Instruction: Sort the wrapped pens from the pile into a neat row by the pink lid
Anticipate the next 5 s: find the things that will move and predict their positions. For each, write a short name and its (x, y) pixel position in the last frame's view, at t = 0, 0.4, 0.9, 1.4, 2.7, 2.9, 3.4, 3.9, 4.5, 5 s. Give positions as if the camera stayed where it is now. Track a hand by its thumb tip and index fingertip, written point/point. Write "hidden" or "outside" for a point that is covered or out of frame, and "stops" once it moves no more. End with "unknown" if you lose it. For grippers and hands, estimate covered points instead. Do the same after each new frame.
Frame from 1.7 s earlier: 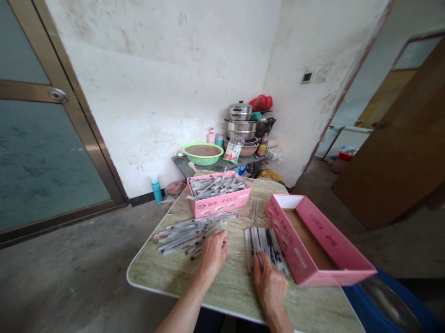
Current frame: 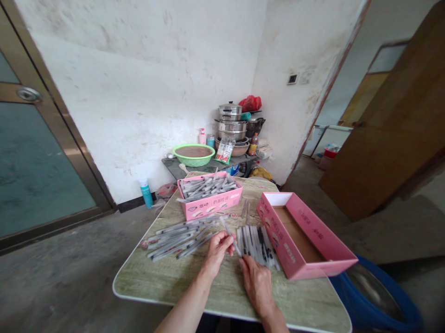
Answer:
wrapped pen: (230, 236) (231, 236) (230, 236) (230, 236) (231, 236) (232, 237) (257, 260) (239, 245) stops
left hand: (234, 237)/(235, 239) (233, 237)/(235, 239) (232, 237)/(234, 238) (232, 236)/(234, 238) (234, 236)/(234, 239) (234, 237)/(234, 240) (218, 228)/(219, 223) (239, 247)/(239, 238) (236, 250)/(241, 239) (202, 244)/(205, 244)
right hand: (243, 262)/(241, 261) (243, 261)/(241, 261) (243, 261)/(242, 257) (243, 261)/(241, 259) (244, 261)/(242, 259) (245, 263)/(243, 263) (272, 283)/(273, 292) (251, 256)/(252, 261) (247, 254)/(250, 257) (248, 255)/(249, 257)

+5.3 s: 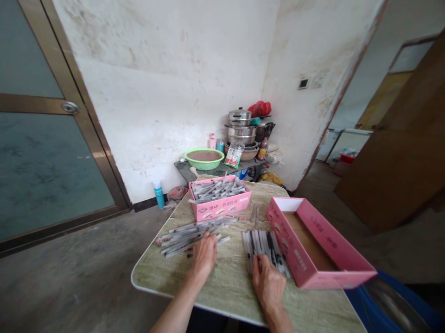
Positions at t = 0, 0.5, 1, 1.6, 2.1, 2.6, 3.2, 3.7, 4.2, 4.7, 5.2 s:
wrapped pen: (207, 240) (210, 241) (234, 236) (234, 239) (234, 240) (233, 240) (233, 238) (239, 240) (246, 240) (270, 240) (275, 244)
left hand: (214, 248)/(217, 246) (216, 248)/(218, 248) (232, 232)/(233, 235) (237, 237)/(238, 237) (237, 237)/(238, 238) (233, 234)/(235, 232) (238, 239)/(239, 235) (243, 246)/(243, 238) (247, 251)/(247, 241) (241, 250)/(244, 244) (209, 245)/(212, 246)
right hand: (257, 258)/(257, 262) (257, 258)/(257, 263) (252, 262)/(249, 264) (247, 261)/(248, 270) (263, 266)/(262, 275) (261, 292)/(263, 304) (260, 276)/(258, 282) (244, 260)/(242, 268) (244, 260)/(242, 271) (272, 257)/(272, 267) (274, 258)/(275, 264)

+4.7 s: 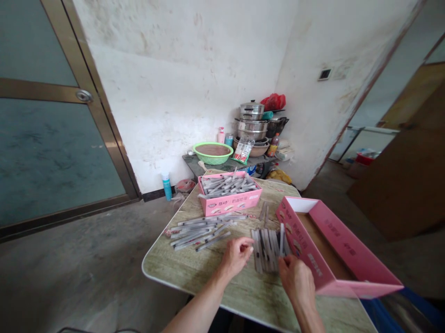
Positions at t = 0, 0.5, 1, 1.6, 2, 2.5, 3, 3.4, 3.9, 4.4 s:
wrapped pen: (282, 241) (286, 246) (288, 248) (288, 248) hidden hidden hidden hidden hidden hidden
wrapped pen: (213, 241) (215, 241) (231, 241) (252, 242) (250, 242) (248, 240) (249, 241) (249, 241) (245, 239) (246, 238)
left hand: (250, 249)/(254, 243) (218, 241)/(220, 241) unknown
right hand: (283, 259)/(282, 268) (284, 259)/(285, 266) (263, 261)/(258, 260) (258, 262)/(252, 268) (257, 261)/(254, 261) (257, 260)/(252, 262) (255, 260)/(253, 259) (257, 259)/(253, 260) (256, 262)/(254, 264) (258, 263)/(255, 260)

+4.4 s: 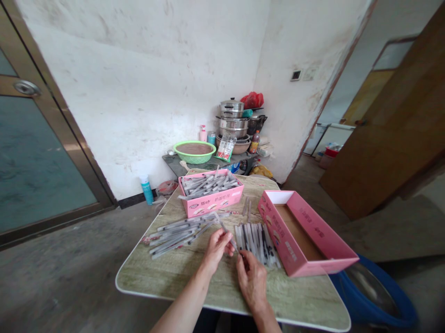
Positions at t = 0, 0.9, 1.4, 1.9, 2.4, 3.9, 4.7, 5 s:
wrapped pen: (228, 235) (235, 241) (235, 241) (234, 242) (234, 242) hidden hidden hidden
wrapped pen: hidden hidden hidden (212, 218) (218, 217) (229, 234) stops
left hand: (232, 234)/(232, 238) (238, 243)/(235, 232) (237, 244)/(237, 233) (212, 223)/(217, 222) (227, 220)/(229, 218) (234, 236)/(235, 240) stops
right hand: (241, 258)/(238, 255) (260, 256)/(261, 261) (253, 250)/(256, 249) (253, 252)/(255, 250) (252, 253)/(253, 248) (243, 257)/(241, 254) stops

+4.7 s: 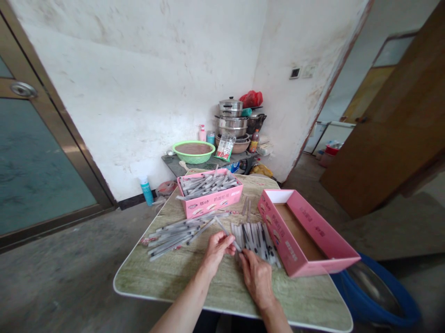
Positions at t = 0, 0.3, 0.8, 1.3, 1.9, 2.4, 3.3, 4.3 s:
wrapped pen: (229, 234) (229, 235) (229, 234) (229, 234) (219, 231) (220, 231) (229, 237) (232, 242)
left hand: (234, 237)/(234, 240) (234, 237)/(234, 239) (234, 237)/(234, 240) (234, 237)/(234, 240) (217, 227)/(220, 229) (222, 230)/(225, 233) (232, 237)/(231, 240) (235, 243)/(235, 234)
right hand: (243, 256)/(241, 253) (243, 256)/(241, 253) (242, 256)/(241, 252) (242, 256)/(240, 256) (249, 259)/(246, 260) (252, 257)/(251, 257) (244, 259)/(242, 259) (247, 250)/(247, 248)

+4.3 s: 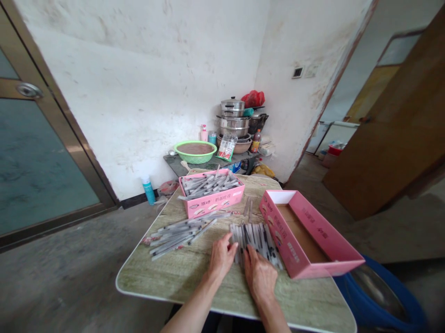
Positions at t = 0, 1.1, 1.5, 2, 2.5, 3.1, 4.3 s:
wrapped pen: hidden (209, 227) (225, 232) (231, 234) (230, 235) stops
left hand: (237, 244)/(236, 235) (217, 233)/(218, 234) (223, 228)/(224, 230) (233, 234)/(234, 238) (234, 233)/(233, 238) (234, 234)/(233, 239) (231, 231)/(230, 235)
right hand: (248, 252)/(249, 249) (248, 255)/(248, 253) (243, 259)/(240, 260) stops

